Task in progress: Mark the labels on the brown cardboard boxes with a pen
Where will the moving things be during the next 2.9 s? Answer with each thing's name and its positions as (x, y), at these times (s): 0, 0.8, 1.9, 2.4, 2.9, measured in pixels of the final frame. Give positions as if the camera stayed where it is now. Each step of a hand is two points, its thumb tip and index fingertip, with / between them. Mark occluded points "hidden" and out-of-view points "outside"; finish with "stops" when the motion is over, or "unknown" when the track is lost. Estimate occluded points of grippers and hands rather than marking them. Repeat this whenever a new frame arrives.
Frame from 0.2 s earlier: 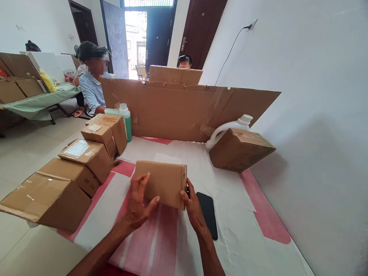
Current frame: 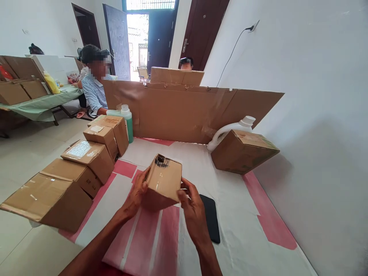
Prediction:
small cardboard box with black scribbles: (163, 182) (154, 209) (166, 204) stops
black and clear pen: (182, 185) (182, 185) (202, 182) (207, 190) (225, 198)
left hand: (147, 182)/(150, 168) (144, 198)/(138, 176) (160, 197)/(153, 171) (161, 199)/(155, 172) (160, 200)/(153, 173)
right hand: (177, 188)/(180, 177) (162, 199)/(173, 186) (197, 183)/(196, 188) (178, 188)/(175, 187) (196, 183)/(194, 181)

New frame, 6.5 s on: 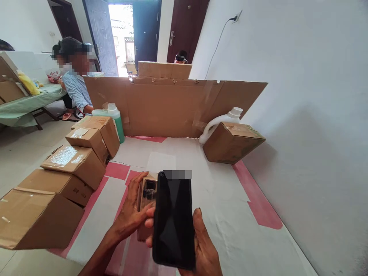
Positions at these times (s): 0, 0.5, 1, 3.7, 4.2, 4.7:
small cardboard box with black scribbles: (147, 205) (150, 180) (157, 189) (114, 153) stops
larger cardboard box with green print: (232, 143) (232, 143) (232, 143) (232, 143) (234, 145) (189, 150)
black smartphone: (174, 219) (213, 215) stops
left hand: (154, 201)/(146, 173) (142, 163)/(145, 157) (136, 191)/(141, 186) (199, 167)/(191, 152) (231, 139)/(222, 132) (181, 171)/(169, 151)
right hand: (195, 203)/(161, 205) (216, 207)/(215, 214) (158, 213)/(162, 197) unknown

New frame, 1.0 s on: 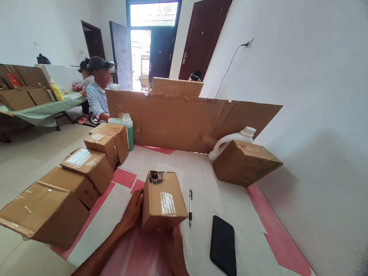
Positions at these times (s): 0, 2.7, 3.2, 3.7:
small cardboard box with black scribbles: (163, 201) (123, 159) stops
larger cardboard box with green print: (246, 163) (246, 163) (247, 165) (198, 165)
left hand: (142, 201)/(146, 196) (208, 184)/(200, 167) (244, 158)/(234, 150) (190, 185)/(178, 163)

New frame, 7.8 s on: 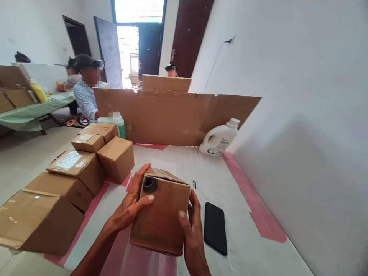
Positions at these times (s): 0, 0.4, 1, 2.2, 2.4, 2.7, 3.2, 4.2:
larger cardboard box with green print: (161, 212) (164, 212) (166, 216) (171, 208) (167, 210) (167, 210) (164, 214) (167, 213)
black and clear pen: (194, 186) (194, 186) (194, 186) (207, 185) (210, 185) (231, 193) (212, 193) (264, 180)
left hand: (152, 194)/(148, 166) (153, 189)/(149, 168) (154, 190)/(153, 174) (160, 199)/(152, 171) (161, 200)/(152, 171) (161, 202)/(154, 172) (162, 207)/(155, 175) (158, 203)/(152, 174)
right hand: (179, 209)/(187, 191) (182, 203)/(185, 183) (159, 189)/(171, 181) unknown

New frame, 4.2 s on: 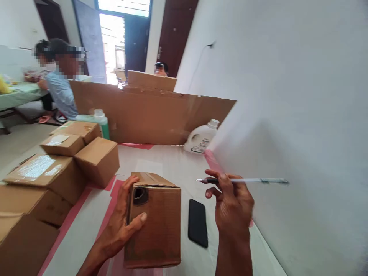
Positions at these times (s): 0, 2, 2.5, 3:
larger cardboard box with green print: (154, 222) hidden hidden (135, 217)
black smartphone: (198, 222) (138, 233) (144, 223) (163, 221)
right hand: (214, 173)/(210, 177) (153, 212)/(130, 217) (161, 211)/(135, 214) (178, 207)/(152, 201)

